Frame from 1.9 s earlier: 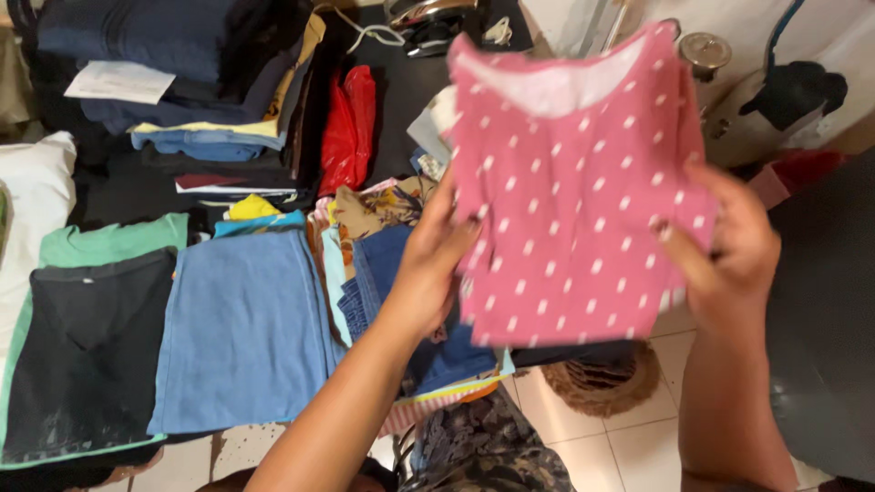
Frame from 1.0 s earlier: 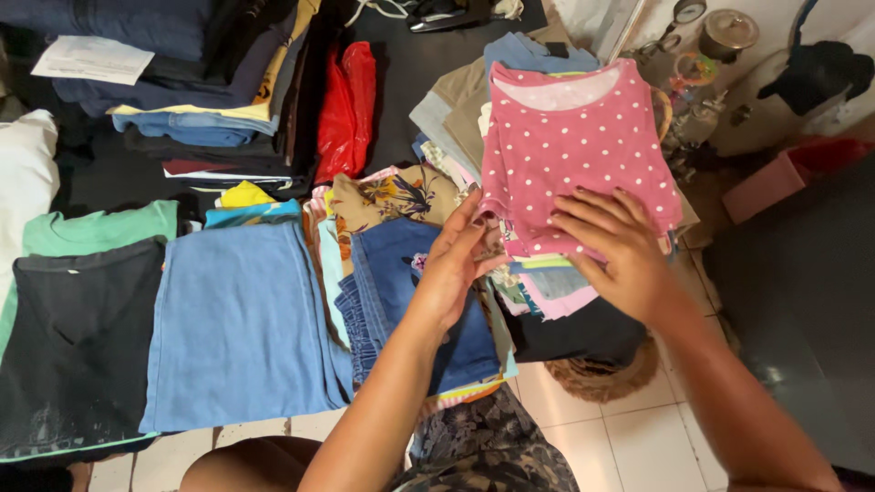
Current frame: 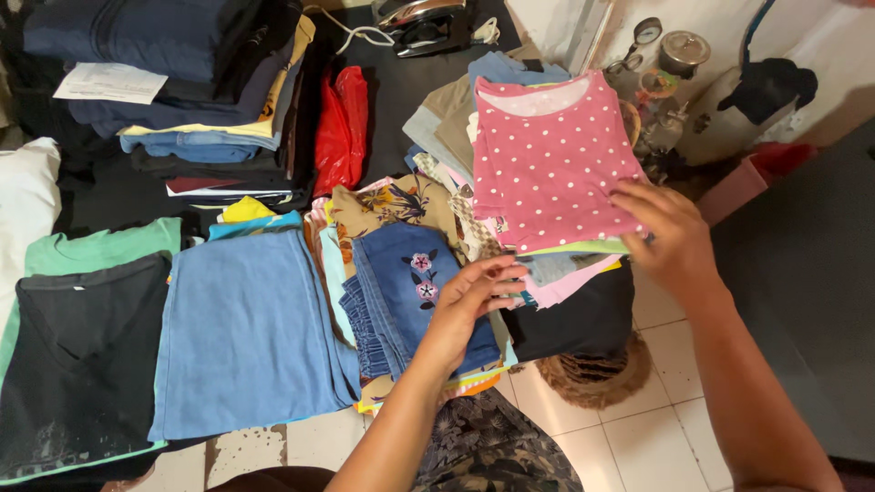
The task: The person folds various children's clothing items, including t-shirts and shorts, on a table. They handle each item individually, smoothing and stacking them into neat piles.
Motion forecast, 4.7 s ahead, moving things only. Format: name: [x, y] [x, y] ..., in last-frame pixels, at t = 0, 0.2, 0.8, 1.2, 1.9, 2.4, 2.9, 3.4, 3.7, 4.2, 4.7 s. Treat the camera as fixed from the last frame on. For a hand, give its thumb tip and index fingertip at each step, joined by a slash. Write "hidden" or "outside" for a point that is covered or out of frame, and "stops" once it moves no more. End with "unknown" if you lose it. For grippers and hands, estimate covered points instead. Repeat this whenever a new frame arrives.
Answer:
pink polka-dot shirt: [556, 164] [554, 156] [558, 164] [565, 144] [561, 164] [554, 162] [564, 170] [573, 173] stops
left hand: [494, 274]/[513, 259] [501, 245]/[514, 221] [497, 189]/[504, 159] [518, 150]/[514, 114] [510, 237]/[488, 191] [503, 256]/[504, 243] [501, 259]/[506, 244] [492, 302]/[487, 268] [427, 292]/[415, 272] [279, 324]/[239, 309] [295, 339]/[260, 323]
right hand: [629, 227]/[616, 194] [645, 210]/[641, 179] [675, 180]/[651, 159] [635, 150]/[633, 100] [640, 210]/[667, 161] [642, 246]/[639, 223] [662, 248]/[659, 237] [655, 260]/[662, 234] [570, 313]/[578, 288] [416, 340]/[408, 299] [425, 336]/[415, 304]

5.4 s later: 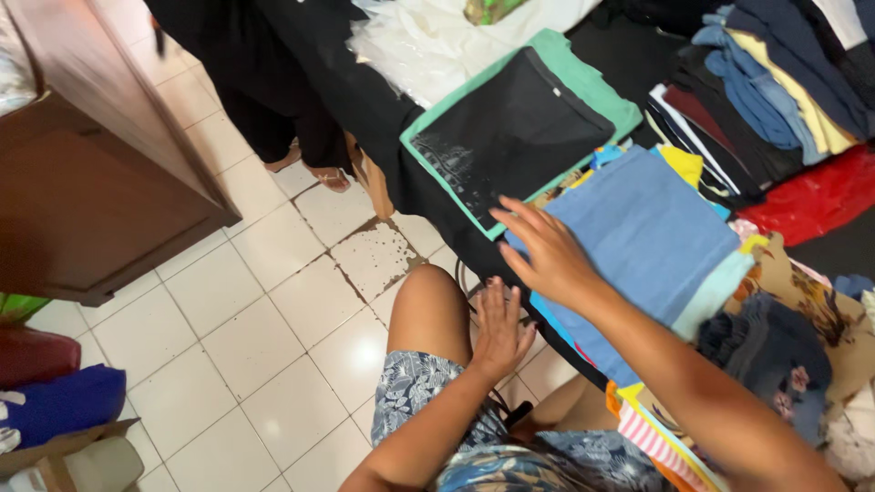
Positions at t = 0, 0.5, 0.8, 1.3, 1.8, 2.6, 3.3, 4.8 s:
black printed t-shirt: [513, 137] [513, 137] [514, 118] [668, 94] [854, 157] [652, 237] [647, 246] [643, 246]
left hand: [533, 326]/[514, 287] [493, 229]/[454, 184] [499, 233]/[462, 189] [467, 307]/[451, 271] [502, 333]/[499, 298] [539, 345]/[542, 311] [560, 380]/[558, 324] [557, 378]/[551, 331]
right hand: [507, 250]/[499, 213] [455, 179]/[461, 143] [462, 169]/[464, 148] [824, 20]/[776, 26] outside [559, 304]/[570, 251] [568, 328]/[558, 284] [566, 307]/[567, 271]

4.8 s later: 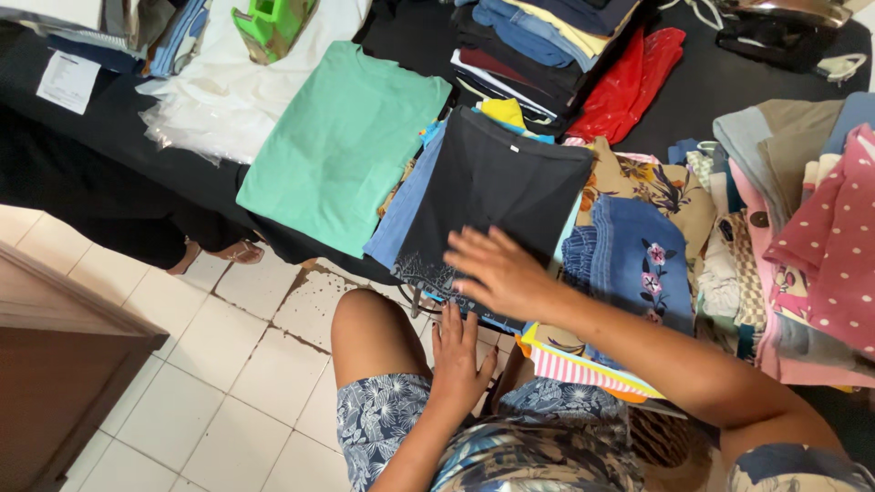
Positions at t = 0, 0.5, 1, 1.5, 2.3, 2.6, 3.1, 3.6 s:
pink polka-dot shirt: [834, 246] [834, 246] [834, 246] [834, 246] outside outside [874, 181] [849, 127]
left hand: [493, 351]/[470, 312] [498, 365]/[471, 315] [497, 353]/[493, 325] [523, 342]/[533, 325] [529, 346]/[541, 331] [527, 346]/[541, 329] [527, 344]/[538, 327] [518, 348]/[529, 334]
right hand: [461, 287]/[452, 254] [469, 272]/[461, 226] [617, 295]/[607, 274] [808, 334]/[861, 276] outside outside unknown

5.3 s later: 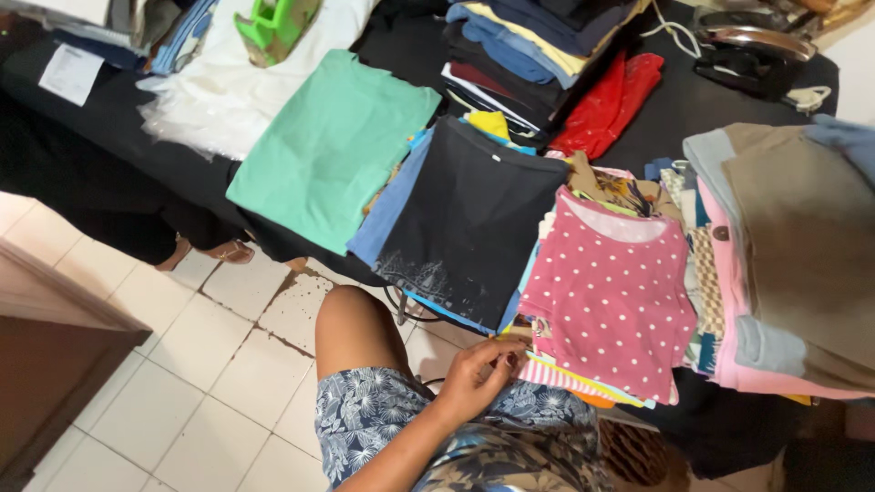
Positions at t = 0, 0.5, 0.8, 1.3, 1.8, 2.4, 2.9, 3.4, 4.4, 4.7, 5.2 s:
blue t-shirt with white lettering: hidden hidden hidden [452, 259] [443, 255] [392, 285] [317, 122] [336, 145] stops
left hand: [506, 361]/[519, 345] [489, 359]/[488, 320] [430, 340]/[424, 299] [394, 334]/[435, 306] [428, 329]/[442, 318] [324, 330]/[339, 298] [285, 205]/[280, 206] [315, 211]/[265, 203] [359, 194]/[313, 169] [366, 257]/[359, 231] [433, 294]/[434, 295]

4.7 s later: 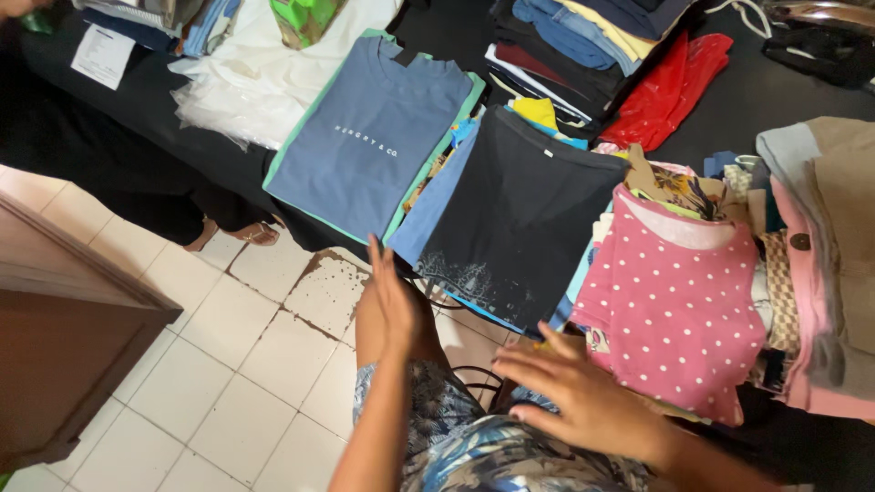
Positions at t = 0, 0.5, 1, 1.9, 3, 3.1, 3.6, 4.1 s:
black printed t-shirt: [520, 219] [520, 219] [520, 219] [528, 215] [515, 202] [525, 187] [558, 181] [513, 211]
left hand: [394, 265]/[387, 237] [461, 303]/[461, 304] [479, 310]/[480, 307] [491, 342]/[490, 329] [486, 337]/[489, 326] [487, 338]/[490, 327] [481, 320]/[460, 296] [438, 312]/[439, 313]
right hand: [514, 409]/[495, 362] [516, 417]/[502, 388] [503, 398]/[487, 379] [502, 268]/[499, 247] [503, 279]/[500, 248] [530, 258]/[531, 230] [556, 248]/[562, 225] [498, 310]/[479, 273]

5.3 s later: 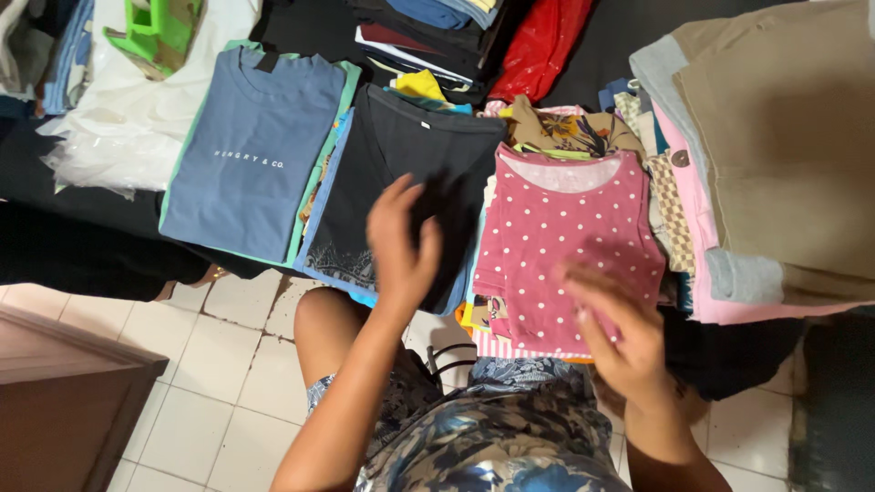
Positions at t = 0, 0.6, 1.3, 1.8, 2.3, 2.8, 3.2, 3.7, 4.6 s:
left hand: [426, 225]/[413, 192] [475, 190]/[461, 133] [461, 171]/[444, 116] [429, 180]/[406, 142] [422, 191]/[391, 154] [416, 234]/[375, 201] [430, 259]/[392, 226] [462, 272]/[436, 232] [466, 331]/[467, 303]
right hand: [577, 314]/[567, 286] [551, 282]/[567, 238] [553, 284]/[568, 241] [553, 284]/[568, 242] [556, 284]/[569, 243] [555, 282]/[567, 242] [555, 282]/[568, 240] [555, 282]/[566, 241] [530, 367]/[520, 300]

